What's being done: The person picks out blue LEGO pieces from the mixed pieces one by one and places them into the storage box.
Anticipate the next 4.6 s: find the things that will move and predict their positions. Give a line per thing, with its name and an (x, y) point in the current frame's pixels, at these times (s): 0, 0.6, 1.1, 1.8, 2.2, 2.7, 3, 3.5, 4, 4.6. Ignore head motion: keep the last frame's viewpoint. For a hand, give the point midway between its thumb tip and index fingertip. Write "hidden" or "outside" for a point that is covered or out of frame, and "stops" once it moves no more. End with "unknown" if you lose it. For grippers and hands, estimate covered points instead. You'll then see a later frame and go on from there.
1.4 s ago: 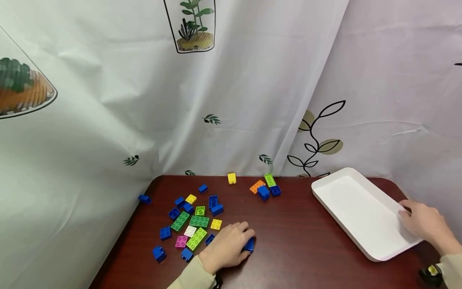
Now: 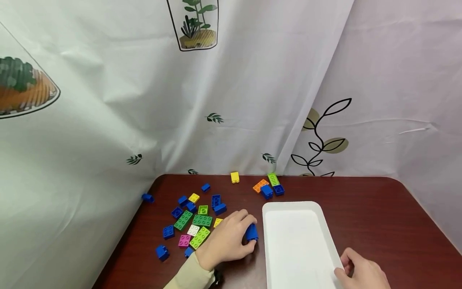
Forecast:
white plastic tray: (300, 250) (292, 255) stops
thin tall blue brick: (251, 232) (257, 233) (268, 227) (276, 230) stops
left hand: (254, 235) (261, 236) (270, 230) (278, 232) (281, 236) (278, 209) (274, 198) (270, 191) (269, 195) (267, 195)
right hand: (343, 272) (331, 273) (311, 237) stops

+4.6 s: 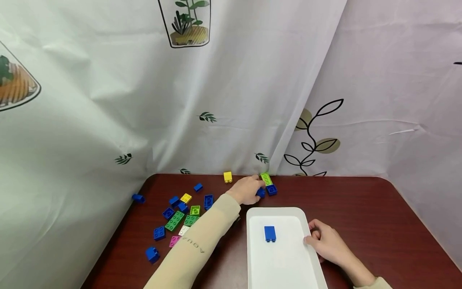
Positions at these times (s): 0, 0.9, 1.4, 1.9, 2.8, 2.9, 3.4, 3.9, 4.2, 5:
tall square blue brick: (261, 193) (260, 206) (259, 225) (258, 232) stops
square dark blue brick: (271, 190) (271, 190) (271, 190) (271, 190) (271, 190) (271, 190) (271, 190) (271, 190) (273, 193) (258, 197)
left hand: (260, 195) (260, 208) (259, 228) (257, 234) (269, 218) (270, 215) (272, 203) (273, 196) (274, 196) (258, 200)

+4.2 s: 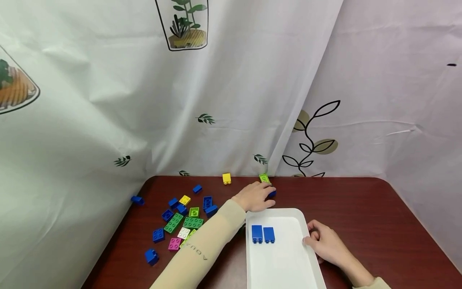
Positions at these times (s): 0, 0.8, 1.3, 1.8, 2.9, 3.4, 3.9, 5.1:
square dark blue brick: (271, 193) (257, 198) (247, 202) (239, 209) (258, 245) (262, 261) (261, 266) (258, 267)
left hand: (273, 197) (257, 201) (246, 207) (240, 212) (261, 251) (266, 267) (269, 274) (229, 213)

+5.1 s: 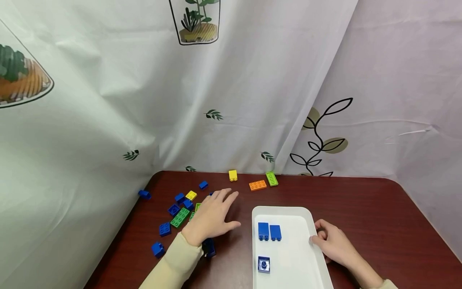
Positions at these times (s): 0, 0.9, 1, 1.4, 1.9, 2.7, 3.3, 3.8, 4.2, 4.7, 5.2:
narrow blue brick: hidden (221, 206) (221, 206) (220, 208) (225, 209) (246, 221) (261, 237) (266, 246) (264, 250) stops
left hand: (236, 210) (217, 209) (216, 209) (215, 209) (220, 208) (242, 223) (260, 241) (265, 250) (269, 254) (273, 247) (264, 235)

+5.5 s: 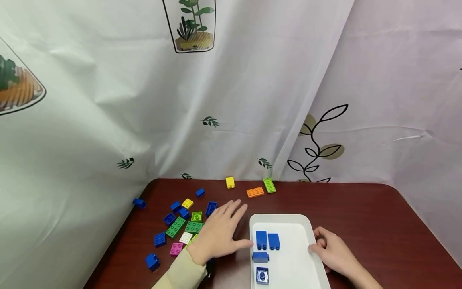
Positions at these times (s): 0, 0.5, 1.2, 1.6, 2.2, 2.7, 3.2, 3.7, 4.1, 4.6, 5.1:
rectangular blue brick: (211, 209) (213, 209) (216, 209) (220, 216) (227, 216) (240, 226) (257, 269) hidden hidden hidden hidden
left hand: (247, 226) (225, 217) (218, 222) (218, 221) (226, 221) (242, 234) (264, 276) outside outside outside (268, 282)

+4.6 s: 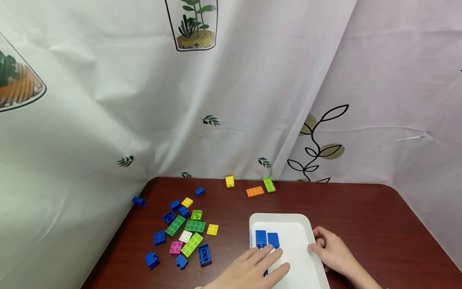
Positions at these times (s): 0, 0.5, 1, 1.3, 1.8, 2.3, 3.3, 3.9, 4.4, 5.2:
rectangular blue brick: (205, 254) (205, 254) (206, 256) (206, 256) (207, 257) (208, 259) (230, 256) (264, 266) (283, 268) (288, 286)
left hand: outside (267, 281) (239, 273) (224, 272) (206, 272) (202, 266) (229, 263) (263, 273) (282, 276) (296, 286)

